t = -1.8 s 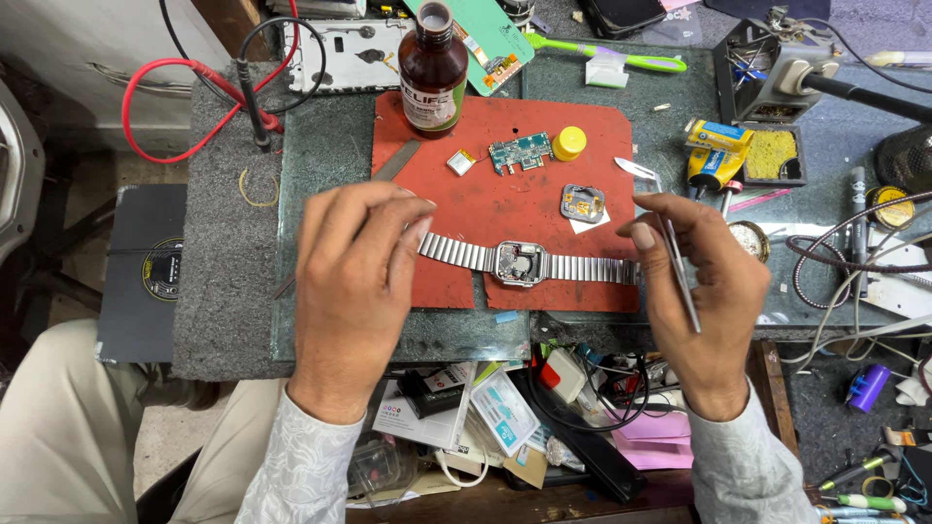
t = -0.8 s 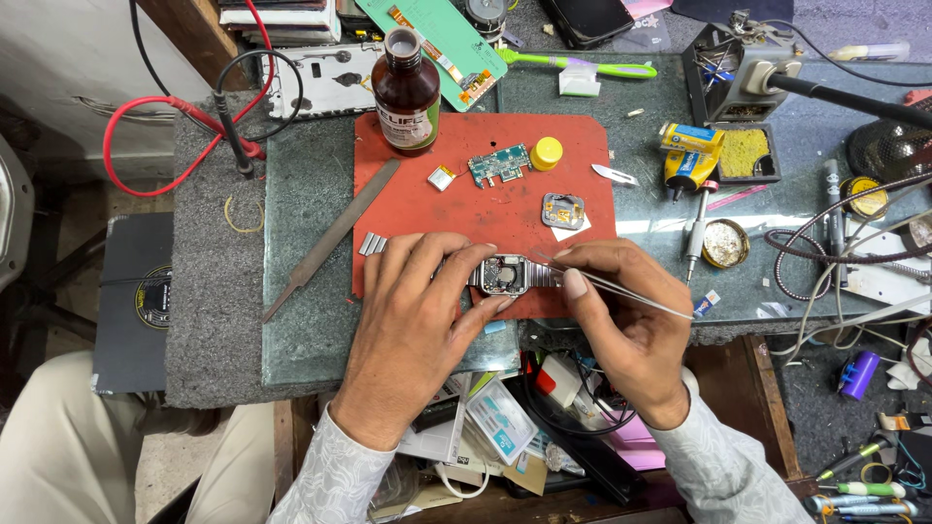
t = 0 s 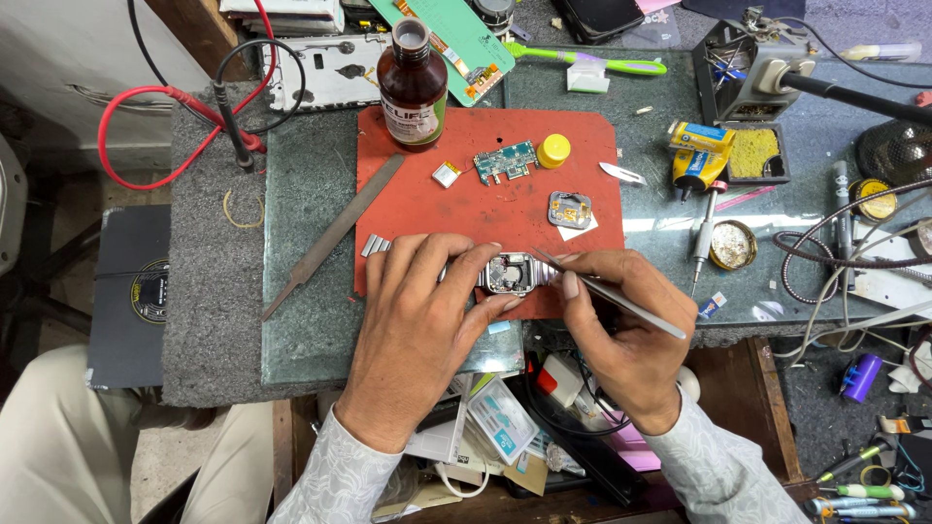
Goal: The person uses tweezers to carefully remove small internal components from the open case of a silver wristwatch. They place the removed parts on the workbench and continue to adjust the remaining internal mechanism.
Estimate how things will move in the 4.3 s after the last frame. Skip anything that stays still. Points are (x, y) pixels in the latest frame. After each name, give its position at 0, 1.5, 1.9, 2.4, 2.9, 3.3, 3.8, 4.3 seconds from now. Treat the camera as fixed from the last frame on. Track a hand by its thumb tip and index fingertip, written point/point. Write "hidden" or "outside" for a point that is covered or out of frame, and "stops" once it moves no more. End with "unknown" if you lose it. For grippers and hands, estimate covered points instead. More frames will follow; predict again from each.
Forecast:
metal tweezers: (610, 294) (590, 314) (587, 307) (579, 315) (572, 317) (568, 319) (557, 329) (560, 327)
left hand: (513, 309)/(490, 254) (511, 309)/(481, 249) (510, 310)/(475, 261) stops
right hand: (569, 278)/(572, 262) (549, 287)/(551, 274) (538, 282)/(542, 275) (537, 290)/(539, 279) (537, 296)/(534, 284) (535, 304)/(528, 287) (526, 310)/(516, 292) (530, 309)/(520, 292)

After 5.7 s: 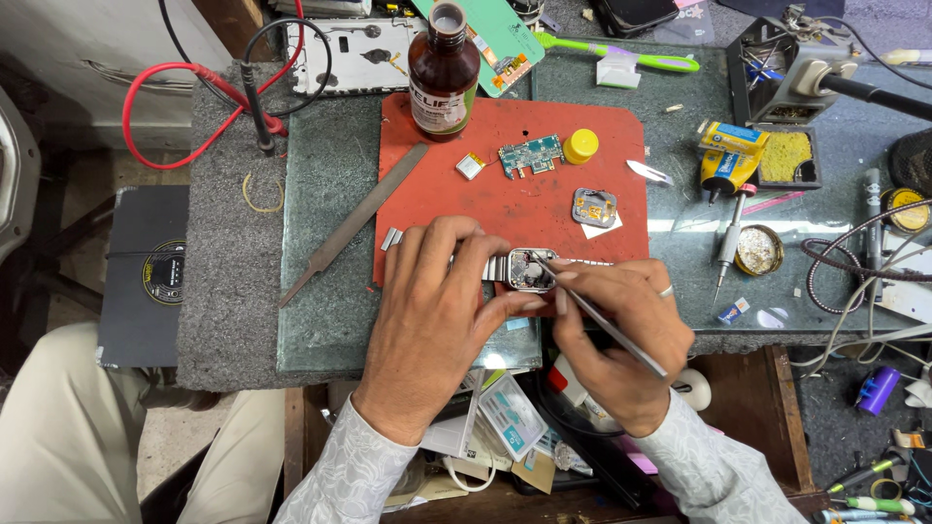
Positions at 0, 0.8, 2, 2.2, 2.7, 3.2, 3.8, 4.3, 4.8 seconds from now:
metal tweezers: (600, 316) (667, 297) (655, 280) (653, 290) (640, 296) (642, 286) (660, 275) (640, 284) (666, 280)
small silver battery with yellow tape: (470, 166) (470, 166) (543, 267) (545, 278) (539, 278) (545, 285) (539, 277) (541, 281) (470, 226)
left hand: (529, 308)/(499, 251) (443, 230)/(459, 162) (561, 278)/(565, 257) (564, 293)/(559, 274) (567, 295)/(554, 268) (566, 295)/(554, 254) (562, 291)/(543, 251) (566, 294)/(549, 249) (463, 248)/(481, 190)
right hand: (563, 293)/(568, 280) (634, 295)/(619, 286) (599, 278)/(614, 254) (606, 275)/(615, 274) (599, 279)/(606, 281) (597, 282)/(601, 272) (629, 270)/(615, 262) (600, 281)/(608, 281) (641, 261)/(639, 238)

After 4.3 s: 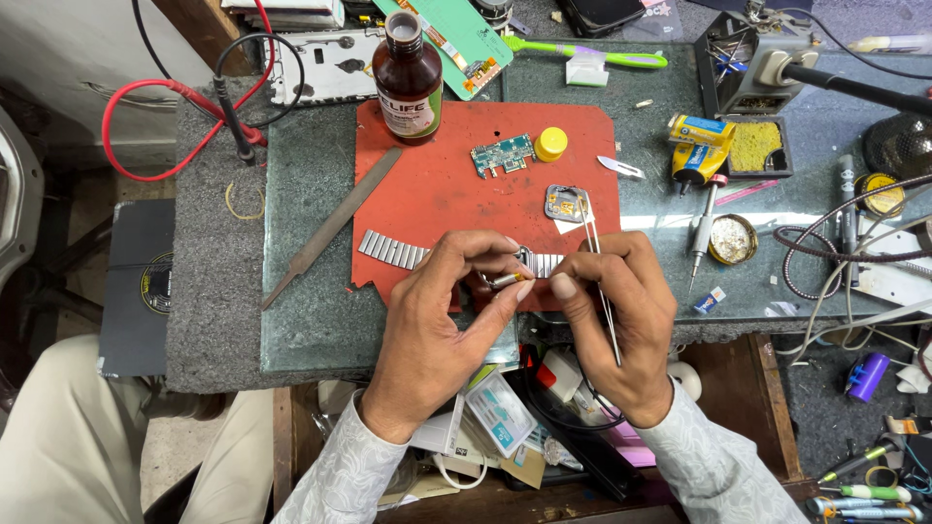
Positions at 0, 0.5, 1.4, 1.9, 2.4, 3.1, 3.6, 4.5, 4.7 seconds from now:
metal tweezers: (600, 278) (624, 273) (625, 274) (633, 274) (671, 256) (576, 285) (614, 272) (553, 374) (523, 389)
silver wristwatch with metal band: (505, 266) (505, 266) (505, 266) (505, 266) (504, 271) (505, 270) (502, 270) (496, 261) (484, 258)
small silver battery with yellow tape: (505, 279) (436, 228) (420, 225) (417, 220) stops
left hand: (526, 290)/(507, 247) (427, 250)/(440, 193) (417, 239)/(417, 189) (427, 227)/(426, 197) (462, 286)/(450, 245) (438, 296)/(403, 242) (437, 232)/(422, 203) (451, 165)/(471, 144) (465, 180)/(486, 152)
right hand: (562, 277)/(569, 276) (600, 256)/(597, 233) (600, 255)/(593, 233) (606, 250)/(602, 227) (639, 230)/(630, 215) (531, 302)/(538, 257) (561, 296)/(584, 256) (539, 370)/(535, 342) (510, 381)/(499, 351)

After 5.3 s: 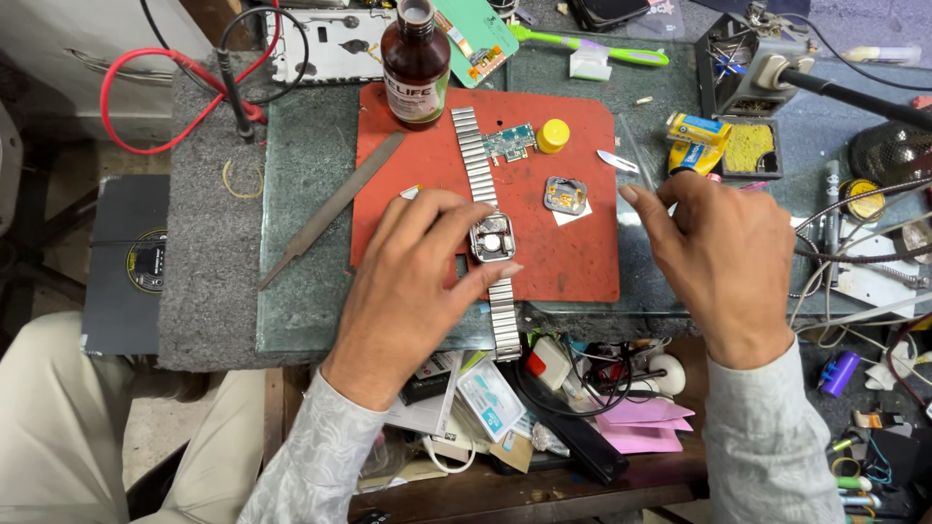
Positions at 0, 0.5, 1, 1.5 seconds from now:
metal tweezers: (578, 269) (621, 190) stops
square watch back cover: (565, 195) (564, 197) (538, 239) (518, 265)
left hand: (509, 273)/(484, 211) (512, 289)/(491, 226) (506, 231)/(503, 206) (526, 259)/(518, 254)
right hand: (634, 200)/(668, 217) (572, 212)/(591, 177) (553, 253)/(562, 216) (530, 289)/(537, 251)

